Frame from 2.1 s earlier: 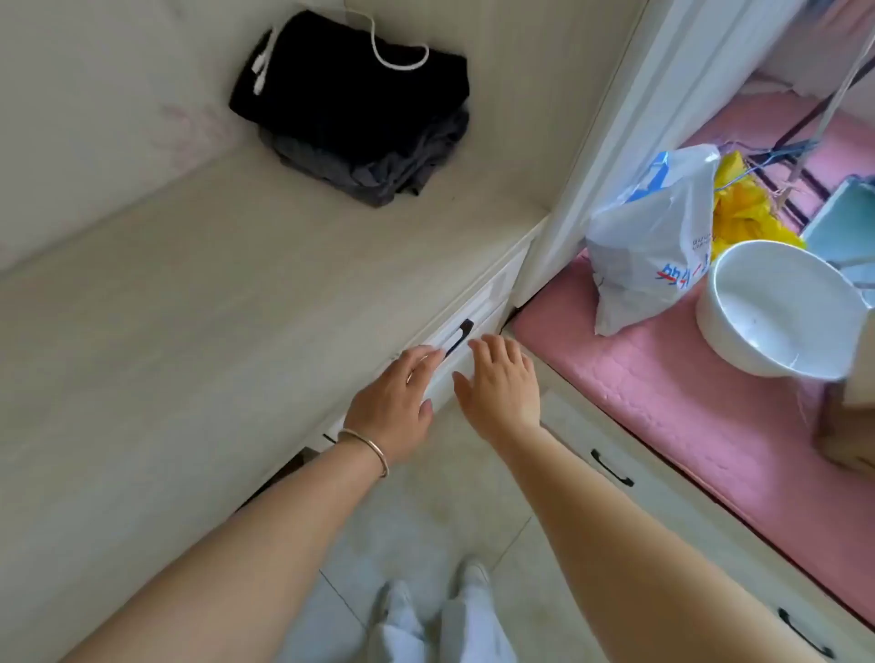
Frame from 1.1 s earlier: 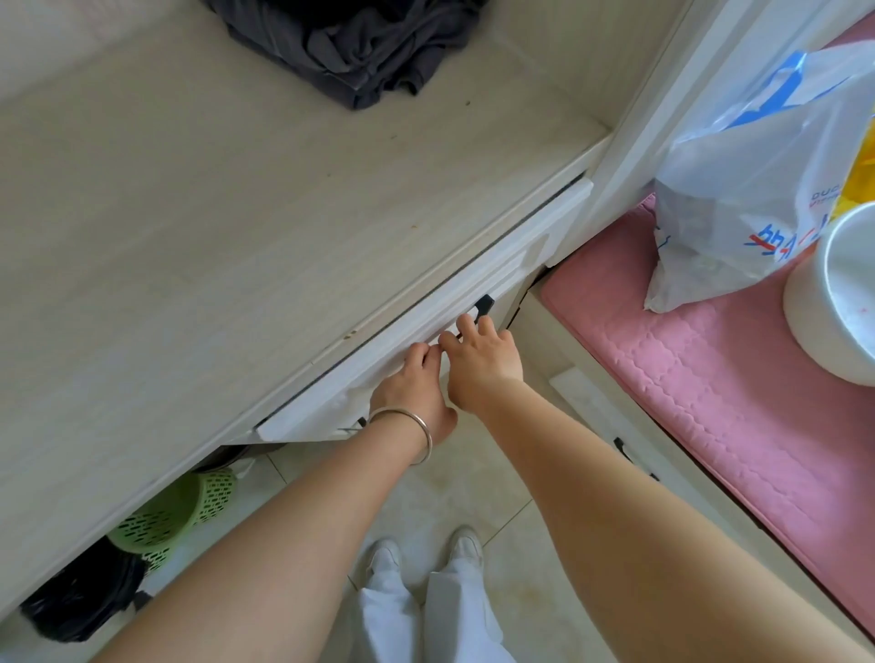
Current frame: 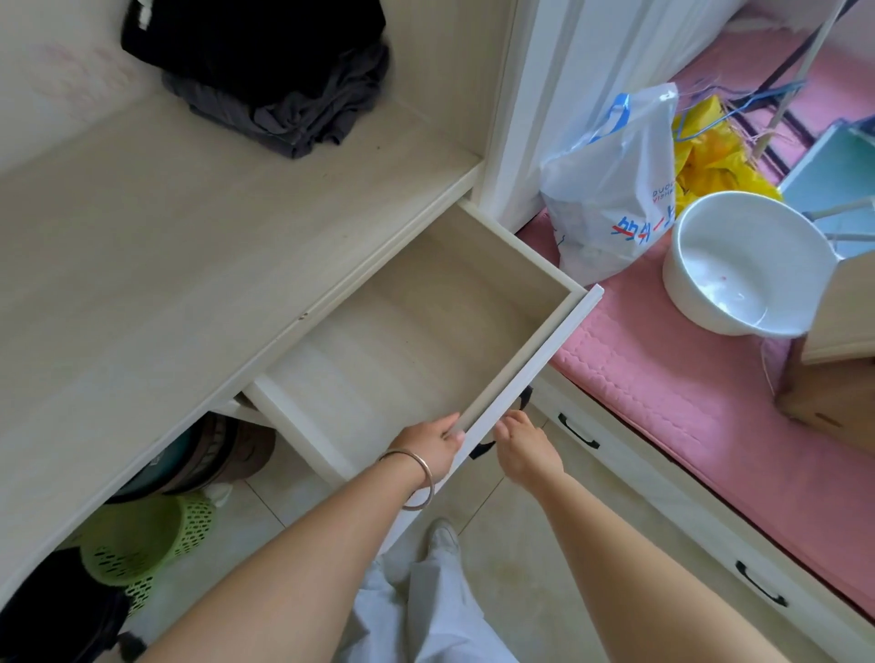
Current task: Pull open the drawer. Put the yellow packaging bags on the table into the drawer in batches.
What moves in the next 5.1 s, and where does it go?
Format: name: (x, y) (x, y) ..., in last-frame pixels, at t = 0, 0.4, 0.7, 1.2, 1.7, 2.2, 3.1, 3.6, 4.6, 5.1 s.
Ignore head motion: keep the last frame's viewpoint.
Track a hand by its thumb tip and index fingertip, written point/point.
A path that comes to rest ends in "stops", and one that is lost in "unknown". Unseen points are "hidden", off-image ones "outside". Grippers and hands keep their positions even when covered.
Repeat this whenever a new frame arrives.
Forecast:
light wooden drawer: (417, 353) (431, 361) (433, 366) (433, 368) (443, 367) stops
left hand: (460, 430)/(457, 412) (472, 428)/(484, 426) (486, 446)/(497, 442) (496, 452)/(500, 449) (370, 418)/(388, 399) outside outside outside outside unknown
right hand: (501, 418)/(489, 423) (506, 407)/(523, 406) (522, 429)/(526, 435) (526, 433)/(541, 436) (388, 403)/(390, 368) outside outside outside outside outside

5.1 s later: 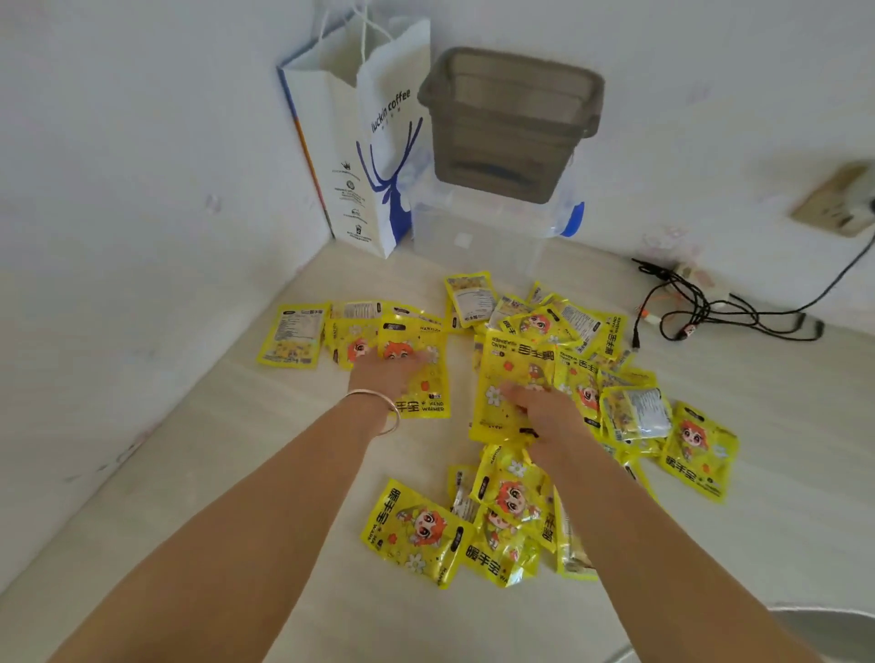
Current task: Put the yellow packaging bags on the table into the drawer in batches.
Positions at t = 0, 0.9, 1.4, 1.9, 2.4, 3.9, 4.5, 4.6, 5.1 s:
bunch of yellow packets: (413, 366) outside outside outside outside stops
bunch of yellow packets: (514, 390) outside outside outside outside stops
bunch of yellow packets: hidden hidden hidden hidden hidden (506, 449) (511, 445) (515, 446) (529, 439)
bunch of yellow packets: hidden hidden hidden hidden hidden (586, 516) (620, 493) (630, 485) (662, 458)
left hand: (433, 350)/(413, 355) outside outside outside outside (525, 484)/(477, 431) (499, 444)/(487, 449) (494, 435)/(486, 437) (508, 423)/(496, 426)
right hand: (492, 385)/(500, 385) outside outside outside outside (564, 518)/(615, 494) (605, 474)/(616, 490) (619, 475)/(625, 489) (653, 445)/(663, 448)

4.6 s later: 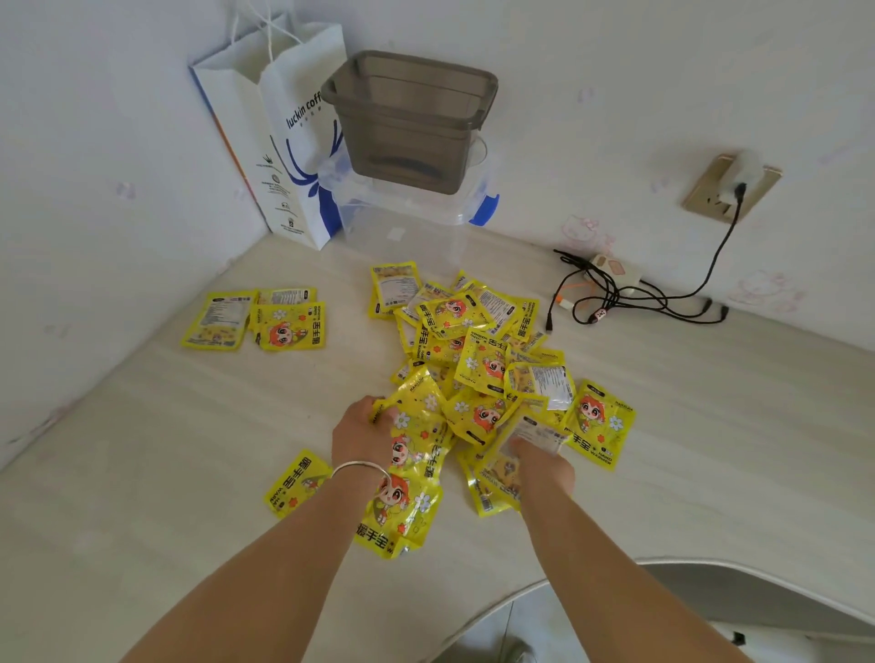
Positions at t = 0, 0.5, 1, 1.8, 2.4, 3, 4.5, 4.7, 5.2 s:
bunch of yellow packets: (413, 417) (418, 408) (421, 407) (434, 417) (630, 434) outside outside outside outside
bunch of yellow packets: (520, 451) (537, 420) (466, 456) (495, 431) (684, 483) outside outside outside outside
left hand: (391, 406)/(386, 409) (398, 392)/(387, 395) (415, 426)/(419, 428) (446, 427)/(414, 414) (693, 448)/(625, 455) outside outside outside outside
right hand: (509, 442)/(519, 457) (531, 410)/(545, 415) (444, 455)/(478, 433) (483, 423)/(493, 421) (686, 476)/(683, 472) outside outside outside outside

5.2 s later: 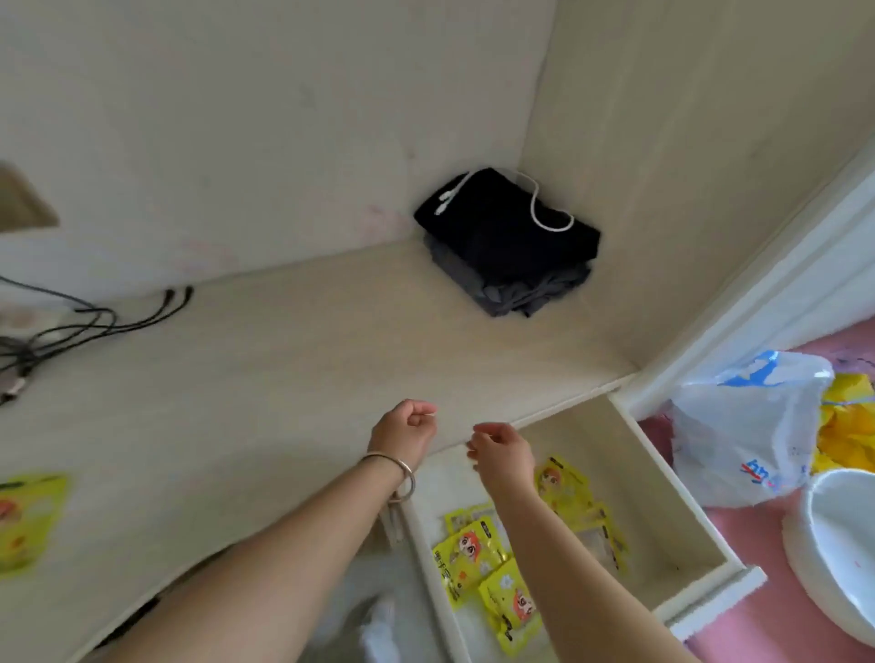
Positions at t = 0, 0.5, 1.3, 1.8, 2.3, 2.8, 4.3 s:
bunch of yellow packets: hidden hidden outside outside outside outside (23, 510)
bunch of yellow packets: hidden hidden outside outside outside outside (158, 473)
left hand: (434, 420)/(439, 412) (10, 560)/(16, 541) outside outside outside outside (14, 517)/(28, 511)
right hand: (480, 441)/(469, 430) (108, 513)/(88, 525) outside outside outside outside (132, 490)/(134, 474)

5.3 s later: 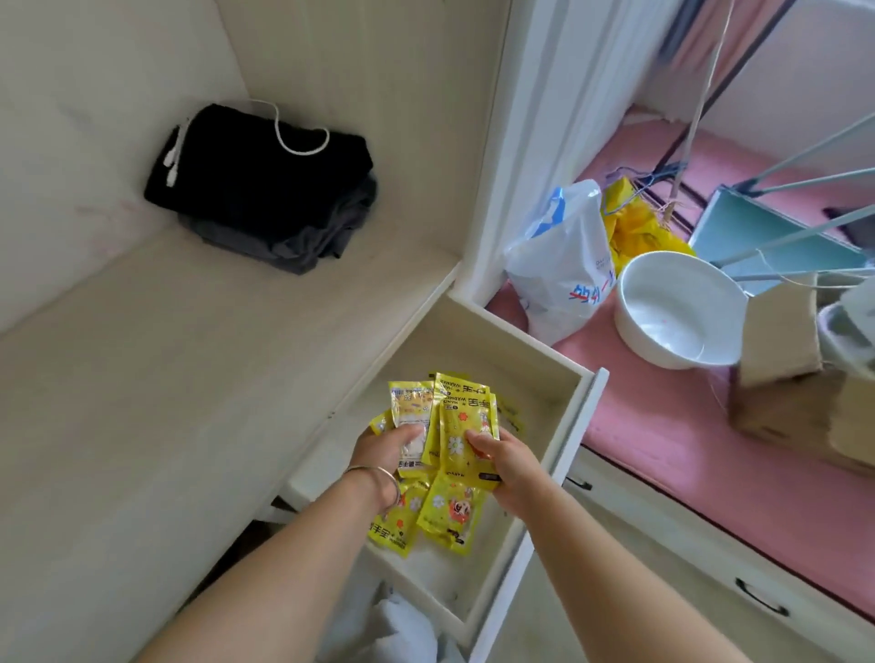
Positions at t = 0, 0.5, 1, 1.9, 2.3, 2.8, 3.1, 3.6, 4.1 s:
bunch of yellow packets: (410, 424) (412, 413) (409, 390) (411, 383) (411, 383) hidden hidden hidden hidden
bunch of yellow packets: (465, 428) (475, 420) (483, 391) (473, 381) (473, 381) hidden hidden hidden hidden
left hand: (424, 428)/(421, 422) (420, 407)/(403, 420) (404, 381)/(391, 404) (402, 385)/(401, 371) (216, 520)/(212, 494) outside outside outside outside
right hand: (463, 438)/(460, 431) (475, 427)/(476, 424) (486, 395)/(495, 403) (459, 393)/(457, 393) (297, 487)/(290, 496) outside outside outside outside

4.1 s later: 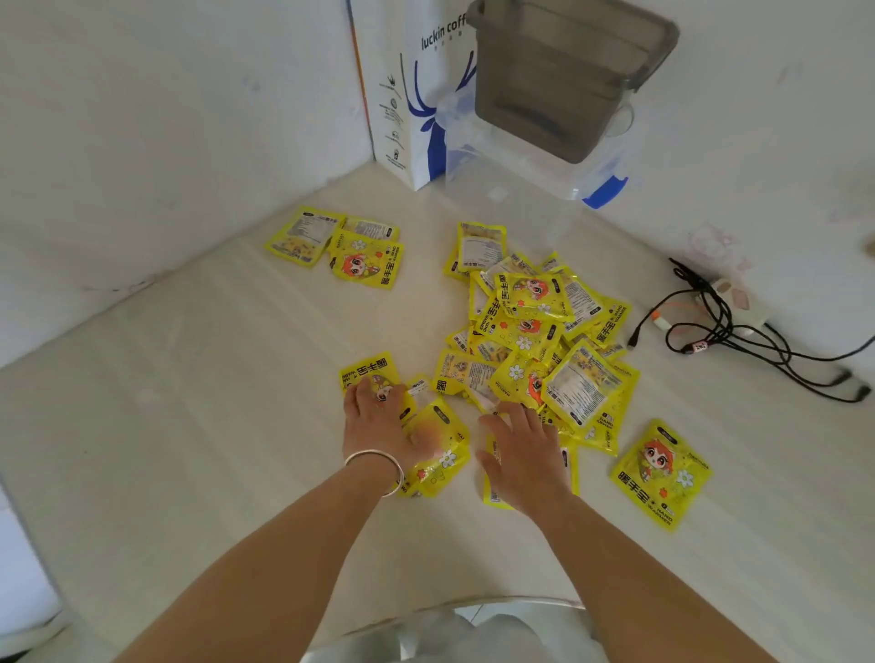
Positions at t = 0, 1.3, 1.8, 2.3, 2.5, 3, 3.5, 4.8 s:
bunch of yellow packets: (375, 387) (416, 426) (421, 415) (437, 418) (447, 415) (418, 449) (522, 552) outside
bunch of yellow packets: (530, 465) (449, 471) (453, 457) (501, 453) (493, 451) (494, 456) (571, 575) outside
left hand: (440, 445)/(397, 381) (447, 436)/(424, 416) (422, 421)/(373, 383) (450, 426)/(403, 392) (457, 414)/(424, 390) (436, 441)/(407, 407) (548, 540)/(543, 532) outside
right hand: (476, 448)/(479, 412) (459, 434)/(477, 436) (473, 432)/(477, 435) (522, 423)/(545, 412) (512, 422)/(517, 441) (513, 417)/(525, 429) (628, 571)/(604, 576) outside

